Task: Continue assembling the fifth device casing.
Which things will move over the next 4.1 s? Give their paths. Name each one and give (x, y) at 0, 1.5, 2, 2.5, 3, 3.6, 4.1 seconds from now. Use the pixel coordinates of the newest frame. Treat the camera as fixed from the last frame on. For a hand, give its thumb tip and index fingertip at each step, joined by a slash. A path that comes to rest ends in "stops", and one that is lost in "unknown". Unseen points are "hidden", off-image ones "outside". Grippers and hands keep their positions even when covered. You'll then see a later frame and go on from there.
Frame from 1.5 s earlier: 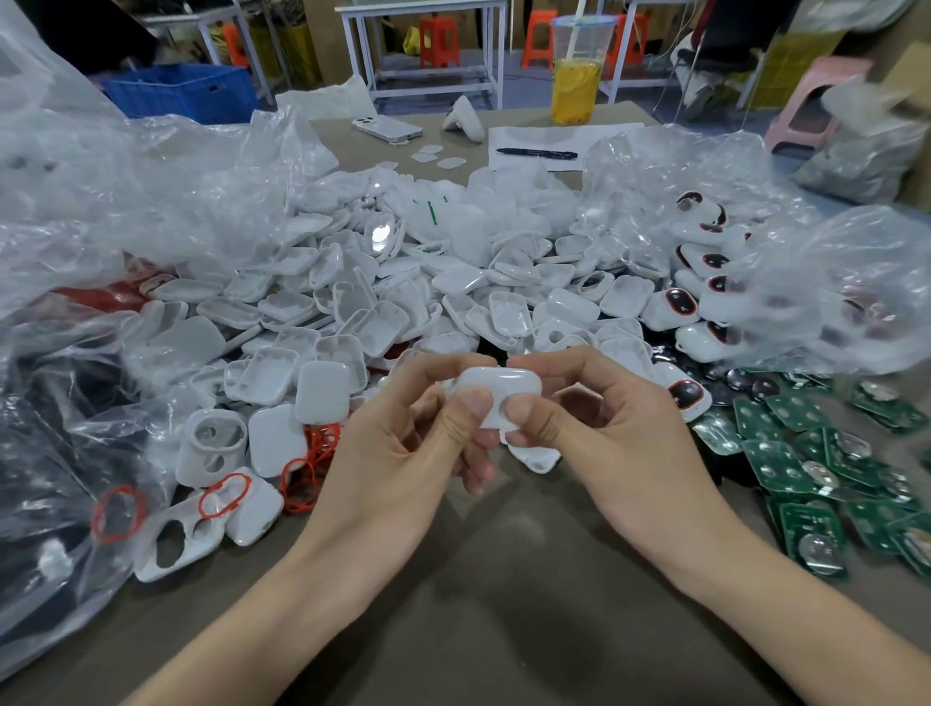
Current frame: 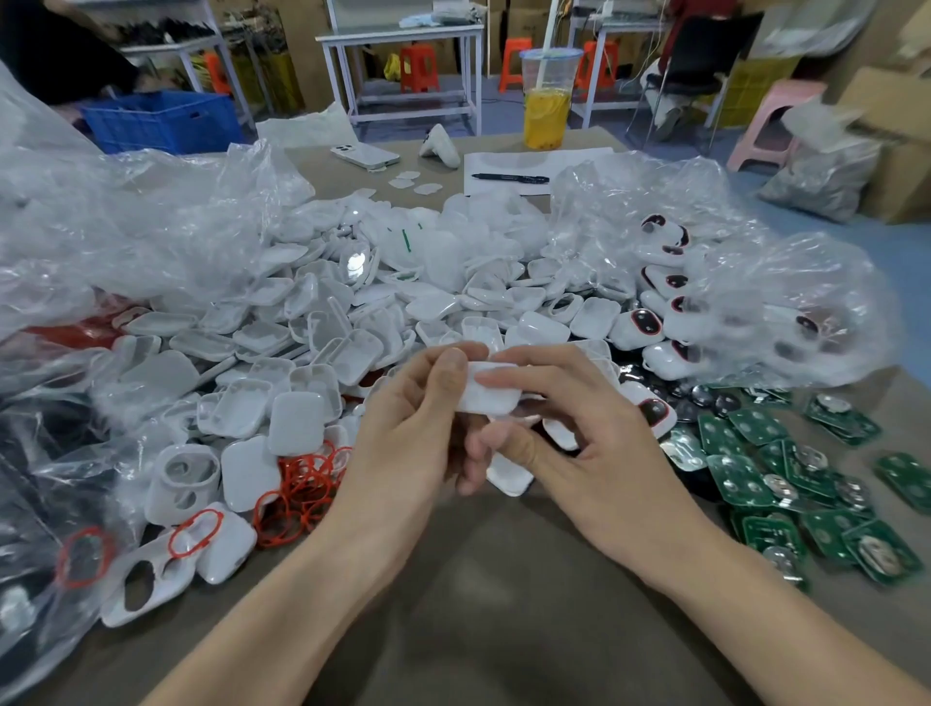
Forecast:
white device casing with red-rimmed black button: (487, 390) (505, 392) (508, 394) (500, 374) (504, 381) (500, 388) (517, 394)
left hand: (458, 351)/(499, 363) (477, 380)/(513, 359) (486, 387)/(512, 366) (486, 376)/(497, 370) (495, 369)/(502, 386) (498, 376)/(511, 378) (494, 403)/(526, 369)
right hand: (490, 417)/(474, 376) (538, 381)/(521, 367) (531, 387)/(544, 397) (522, 380)/(510, 332) (521, 392)/(502, 343) (512, 384)/(497, 354) (507, 389)/(519, 376)

